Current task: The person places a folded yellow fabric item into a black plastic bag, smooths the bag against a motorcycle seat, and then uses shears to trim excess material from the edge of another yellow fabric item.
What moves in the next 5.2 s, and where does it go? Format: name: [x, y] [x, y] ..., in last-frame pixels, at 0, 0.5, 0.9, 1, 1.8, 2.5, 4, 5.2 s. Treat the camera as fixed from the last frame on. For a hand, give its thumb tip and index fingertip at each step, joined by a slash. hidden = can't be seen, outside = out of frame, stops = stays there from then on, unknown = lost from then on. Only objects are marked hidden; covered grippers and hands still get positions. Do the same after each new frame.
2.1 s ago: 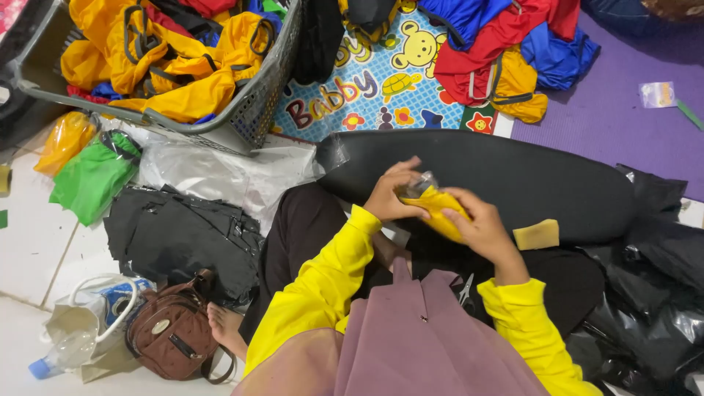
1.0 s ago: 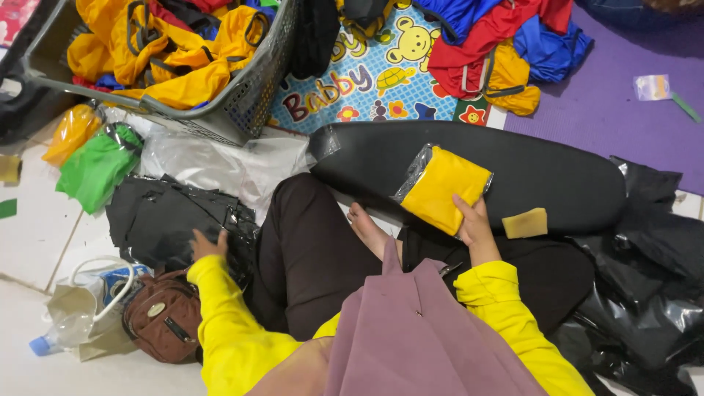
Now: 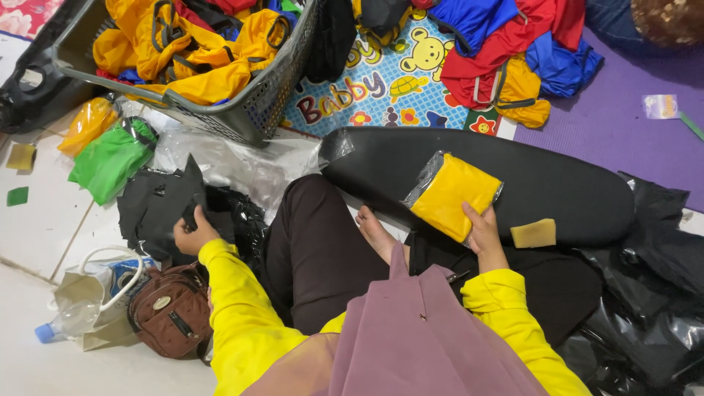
folded yellow fabric in clear wrap: [454, 196] [454, 198] [452, 199] [452, 200] [452, 205] [449, 225] [532, 219] [493, 235]
black plastic bag: [181, 200] [241, 185] [240, 188] [240, 189] [354, 228] [457, 152] [407, 161] [418, 165]
glossy black plastic bag: hidden [220, 198] [219, 200] [218, 199] [236, 199] stops
left hand: [198, 208]/[185, 216] [247, 222]/[246, 208] [264, 238]/[260, 214] [261, 244]/[263, 222] [356, 172]/[335, 161] [396, 151]/[368, 131] [437, 175]/[444, 171] [426, 200]/[421, 184]
right hand: [466, 205]/[475, 190] [463, 208]/[474, 193] [461, 207]/[473, 193] [462, 208]/[474, 194] [461, 212]/[474, 198] [464, 215]/[475, 206] [530, 229]/[560, 221] [505, 233]/[521, 217]

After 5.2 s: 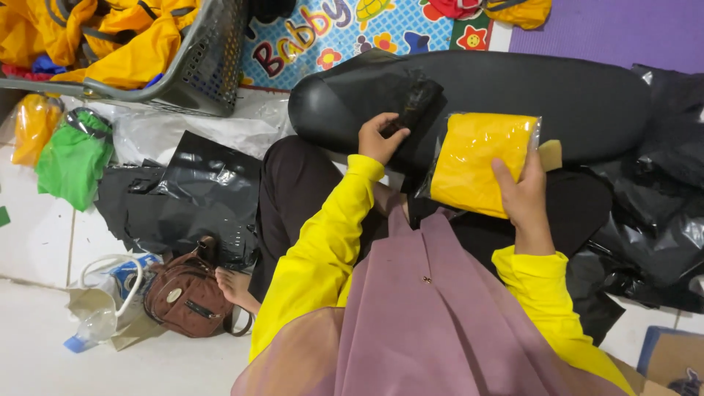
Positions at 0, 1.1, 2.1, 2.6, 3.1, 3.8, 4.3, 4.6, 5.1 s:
folded yellow fabric in clear wrap: [484, 163] [539, 143] [516, 145] [520, 139] [475, 181] [442, 172] [428, 163] [414, 171] [414, 187]
black plastic bag: [391, 105] [445, 107] [424, 101] [421, 98] [427, 91] [403, 89] [388, 92] [386, 96] [389, 100]
left hand: [407, 133]/[398, 116] [428, 86]/[431, 79] [359, 115]/[376, 91] [391, 142]/[381, 134] [412, 131]/[407, 127] [418, 136]/[423, 131] [399, 142]/[405, 124] [401, 149]/[410, 124] [406, 154]/[420, 142]
right hand: [497, 159]/[513, 137] [550, 148]/[575, 127] [529, 148]/[546, 128] [533, 144]/[566, 118] [493, 179]/[522, 149] [450, 173]/[476, 152] [445, 155]/[462, 135] [428, 156]/[418, 138] [425, 156]/[424, 144]

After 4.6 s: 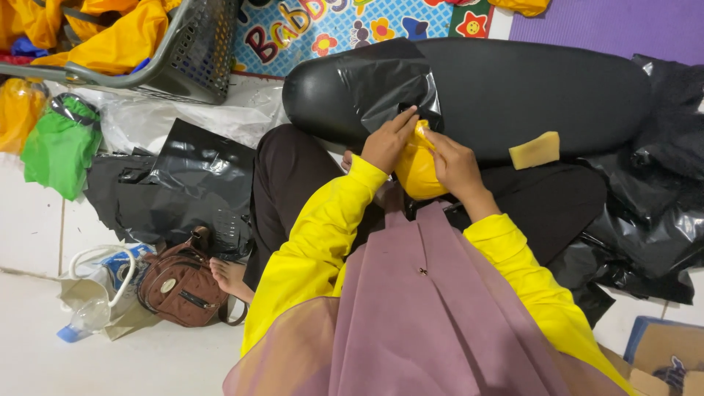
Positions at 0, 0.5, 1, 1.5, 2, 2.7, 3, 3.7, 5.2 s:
folded yellow fabric in clear wrap: [420, 165] [420, 180] [427, 169] [416, 146] [443, 157] [457, 164] [439, 147] [417, 150] hidden
black plastic bag: [391, 85] [394, 90] [399, 82] [385, 88] [428, 91] [444, 82] [431, 84] [408, 86] [415, 106]
left hand: [406, 140]/[417, 115] [412, 147]/[427, 135] [406, 126]/[400, 131] [384, 114]/[337, 149] [423, 142]/[408, 115] [424, 144]/[435, 136] [423, 169]/[428, 158] [418, 166]/[416, 162] [431, 105]/[436, 70]
right hand: [435, 149]/[424, 130] [432, 149]/[431, 135] [439, 144]/[466, 138] [409, 165]/[395, 148] [444, 142]/[456, 128] [465, 154]/[489, 125] [433, 155]/[436, 139] [419, 153]/[401, 147] [421, 158]/[418, 131]

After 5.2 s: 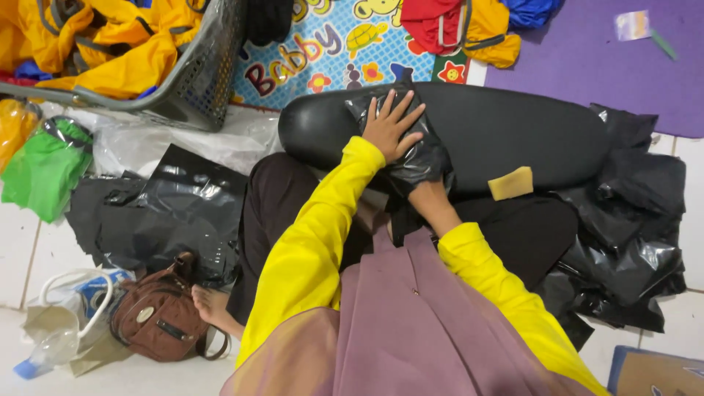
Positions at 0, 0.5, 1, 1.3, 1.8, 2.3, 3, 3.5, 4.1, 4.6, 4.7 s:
black plastic bag: [405, 137] [394, 139] [395, 137] [397, 148] [393, 139] [390, 140] [404, 161] [386, 144] [392, 127] [383, 117] [381, 117]
left hand: [420, 136]/[424, 106] [410, 212]/[421, 159] [403, 180]/[410, 165] [402, 209]/[402, 139] [399, 201]/[395, 128] [398, 200]/[392, 128] [398, 192]/[410, 187] [366, 172]/[382, 167] [399, 156]/[398, 126] [391, 153]/[392, 124] [391, 154]/[391, 124]
right hand: [409, 186]/[407, 161] [436, 176]/[442, 149] [403, 166]/[405, 136] [405, 138]/[401, 110] [391, 142]/[393, 111] [389, 142]/[389, 113] [462, 176]/[447, 149] [412, 185]/[408, 182] [406, 146]/[425, 126] [372, 153]/[375, 115] [369, 152]/[373, 115]

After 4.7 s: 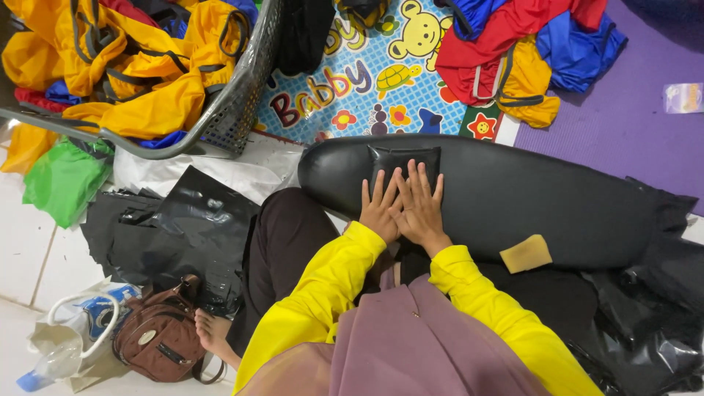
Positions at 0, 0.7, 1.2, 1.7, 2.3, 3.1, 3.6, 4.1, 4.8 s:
black plastic bag: [404, 174] [405, 188] [421, 216] hidden hidden hidden hidden hidden hidden
yellow fabric cover with grey trim: [154, 112] [154, 112] [154, 112] [154, 112] [154, 112] hidden hidden [386, 50] [493, 140]
left hand: [410, 209]/[413, 182] [402, 209]/[382, 183] [419, 228]/[388, 191] [417, 219]/[420, 203] [284, 128]/[279, 112] unknown
right hand: [388, 207]/[396, 172] [391, 214]/[402, 178] [414, 260]/[413, 240] outside [605, 319]/[627, 329] [464, 222]/[473, 199] [470, 223]/[479, 202] [474, 238]/[485, 215] [462, 176]/[471, 147]

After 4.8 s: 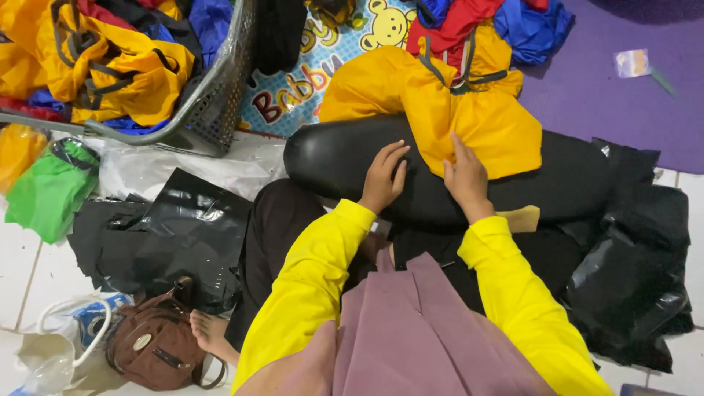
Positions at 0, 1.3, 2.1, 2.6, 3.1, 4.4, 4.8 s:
yellow fabric cover with grey trim: [473, 121] [462, 94] [443, 174] [449, 148] [421, 150] [430, 154] [417, 152]
small yellow sponge: [521, 219] [521, 219] [521, 219] [496, 227] [552, 200] [534, 236] [505, 224]
left hand: [404, 163]/[409, 147] [267, 133]/[248, 130] [316, 153]/[302, 136] [333, 170]/[321, 164] [314, 161]/[314, 148] [435, 203]/[462, 177] [431, 203]/[456, 179]

